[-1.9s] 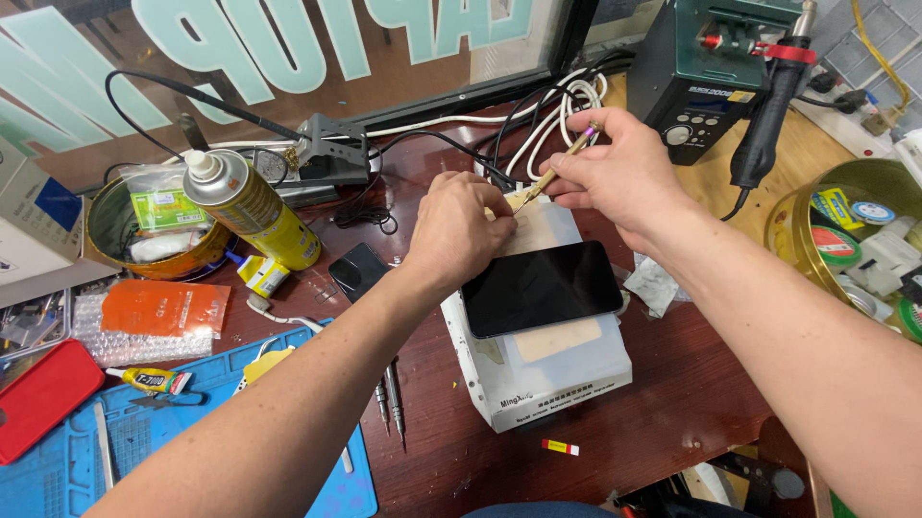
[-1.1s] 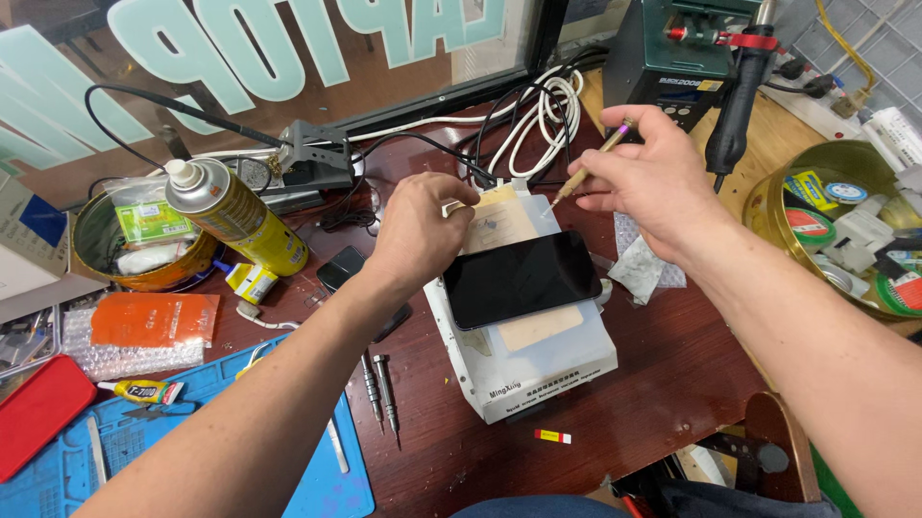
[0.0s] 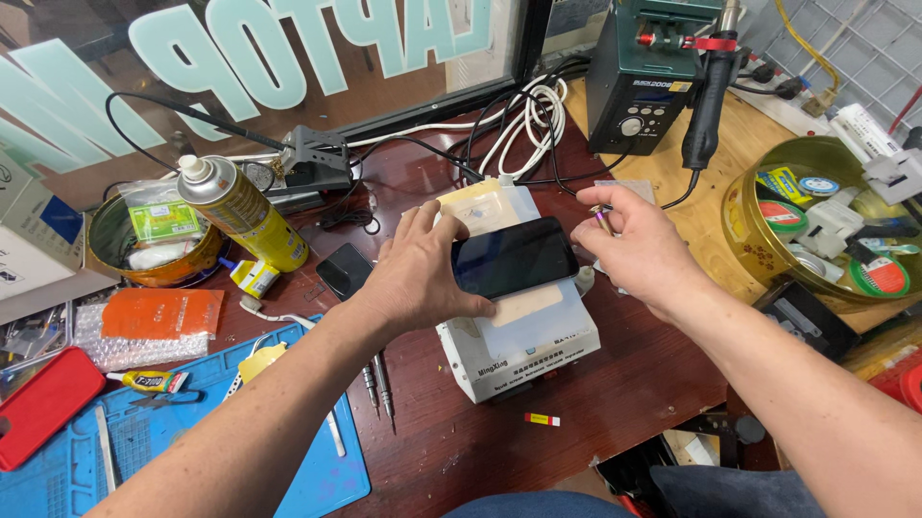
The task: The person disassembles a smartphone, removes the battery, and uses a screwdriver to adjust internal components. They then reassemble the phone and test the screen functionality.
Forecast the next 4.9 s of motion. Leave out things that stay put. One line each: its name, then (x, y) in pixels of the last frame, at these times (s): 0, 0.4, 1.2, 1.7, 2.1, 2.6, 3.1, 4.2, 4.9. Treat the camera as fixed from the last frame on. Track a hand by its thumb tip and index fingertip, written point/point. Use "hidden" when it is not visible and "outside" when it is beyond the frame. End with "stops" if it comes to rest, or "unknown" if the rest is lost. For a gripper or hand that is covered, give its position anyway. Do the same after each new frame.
brass precision screwdriver with purple cap: (604, 223) (603, 238) (608, 211) (589, 197) (590, 206) (589, 208) (593, 182) (545, 132) (594, 250)
left hand: (486, 320)/(459, 232) (479, 317)/(457, 227) (475, 304)/(464, 241) (410, 252)/(407, 240) (420, 267)/(421, 262) (417, 259)/(420, 251) (435, 188)/(435, 185) (500, 150)/(500, 138) (468, 304)/(473, 232)
right hand: (582, 234)/(579, 203) (578, 247)/(580, 214) (577, 218)/(580, 206) (569, 213)/(568, 208) (569, 219)/(568, 215) (569, 222)/(566, 217) (575, 196)/(572, 196) (514, 153)/(514, 156) (567, 253)/(569, 258)

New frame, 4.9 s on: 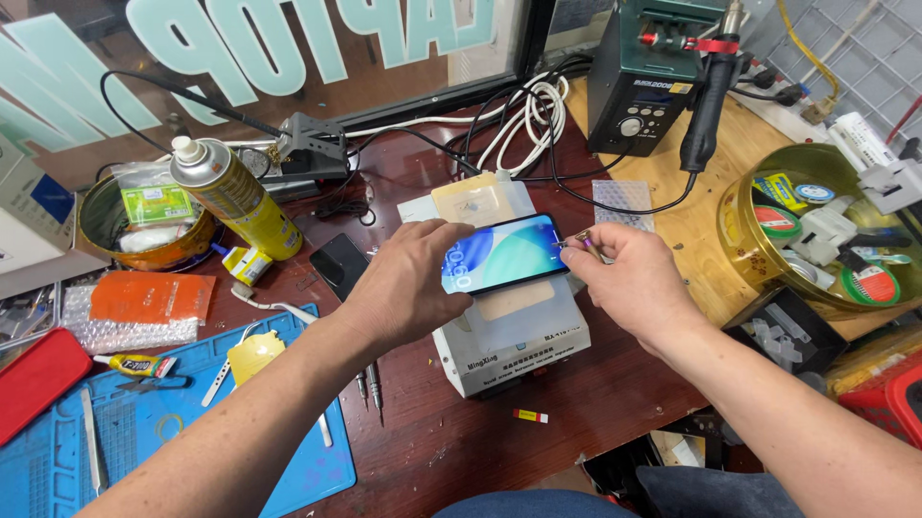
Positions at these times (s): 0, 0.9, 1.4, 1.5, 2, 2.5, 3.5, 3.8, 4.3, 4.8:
brass precision screwdriver with purple cap: (591, 249) (587, 237) (579, 233) (576, 235) (557, 215) (527, 230) (540, 222) stops
black smartphone with loose screen: (503, 255) (498, 252) (496, 255) (495, 255) (493, 249) (482, 248) stops
left hand: (463, 299)/(469, 227) (456, 203)/(463, 225) (457, 199)/(464, 228) (456, 197)/(463, 227) (453, 197)/(457, 205) (458, 235)/(431, 189) (462, 238)/(413, 169) stops
right hand: (563, 251)/(565, 256) (560, 248)/(566, 246) (554, 249)/(555, 235) (560, 239)/(572, 239) (548, 210)/(546, 210) (515, 237)/(517, 228) (525, 228)/(535, 217) stops

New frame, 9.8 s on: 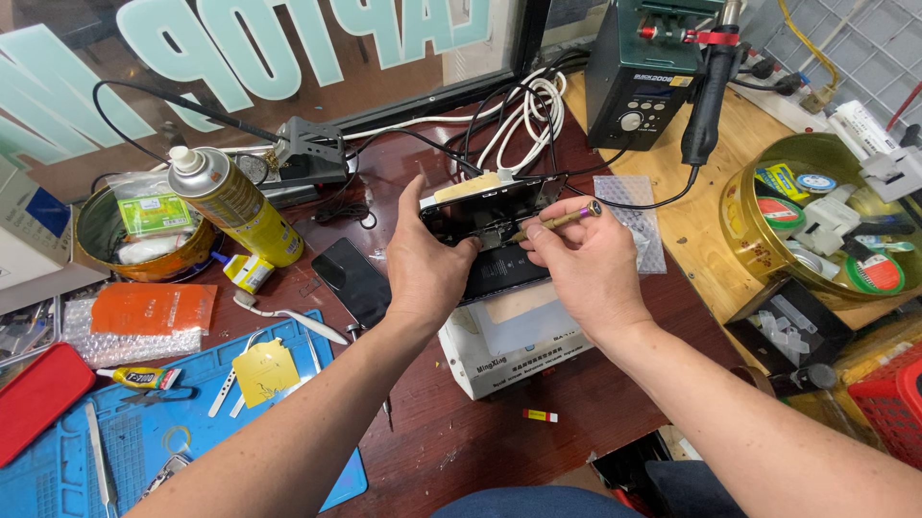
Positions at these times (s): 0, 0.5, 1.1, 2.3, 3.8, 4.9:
brass precision screwdriver with purple cap: (547, 224) (569, 216) (538, 99) (526, 86) (531, 123) (510, 132)
black smartphone with loose screen: (491, 248) (492, 248) (508, 252) (504, 255) (508, 257) (505, 247)
left hand: (474, 245)/(417, 174) (476, 236)/(418, 174) (470, 216)/(450, 210) (458, 203)/(449, 220) (471, 204)/(459, 200) (470, 188)/(463, 196)
right hand: (531, 227)/(541, 220) (550, 217)/(561, 211) (521, 109)/(547, 36) (527, 78)/(551, 28) (527, 114)/(564, 50) (504, 122)/(532, 74)

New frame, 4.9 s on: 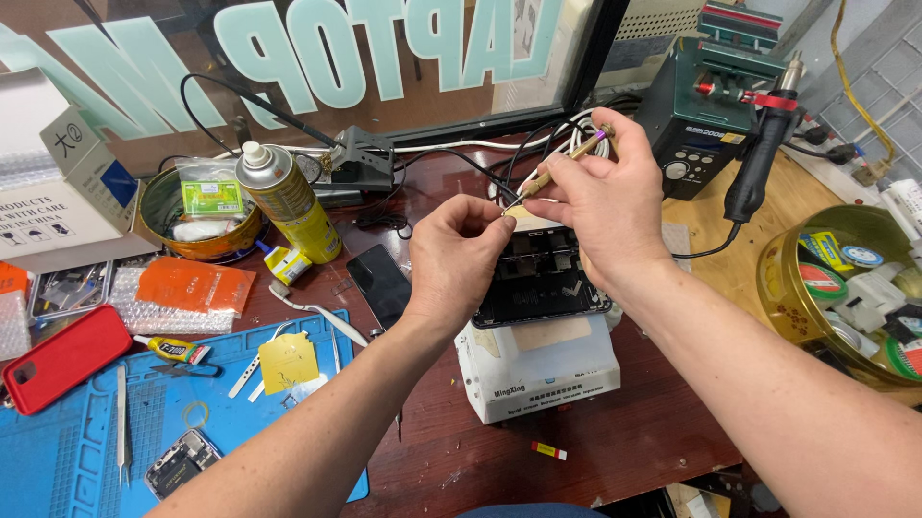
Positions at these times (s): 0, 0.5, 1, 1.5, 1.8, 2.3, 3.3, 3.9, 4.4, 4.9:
brass precision screwdriver with purple cap: (556, 168) (556, 168) (556, 168) (554, 170) (555, 170) (562, 168) (574, 240) (570, 243) (565, 242) (553, 235)
right hand: (552, 160)/(585, 116) (553, 158)/(586, 115) (552, 160)/(585, 113) (551, 161)/(584, 112) (552, 161)/(582, 113) (557, 158)/(593, 109) (560, 248)/(582, 201) (559, 247)/(581, 199) (547, 251)/(559, 203) (541, 251)/(538, 197)

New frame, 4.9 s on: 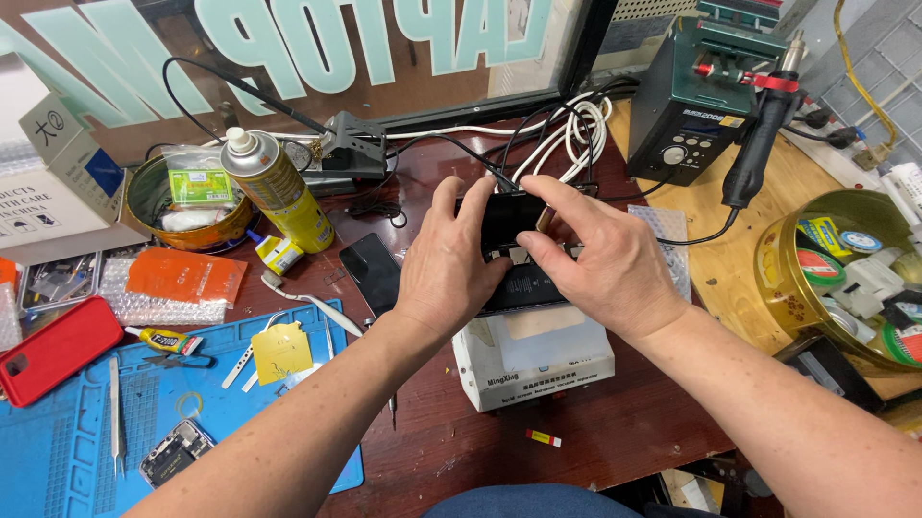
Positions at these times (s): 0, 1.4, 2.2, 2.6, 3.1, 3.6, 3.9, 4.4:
brass precision screwdriver with purple cap: (545, 220) (540, 231) (532, 152) (525, 166) (518, 166) (555, 141) stops
black smartphone with loose screen: (511, 262) (515, 260) (532, 267) stops
left hand: (501, 269)/(485, 177) (492, 261)/(486, 177) (492, 228)/(490, 228) (492, 232)/(490, 231) (492, 229)/(490, 230) (488, 190)/(487, 203) (492, 195)/(493, 210) (496, 194)/(489, 195)
right hand: (533, 237)/(529, 181) (541, 221)/(530, 187) (527, 151)/(527, 109) (521, 163)/(521, 118) (513, 165)/(514, 120) (554, 129)/(575, 90) stops

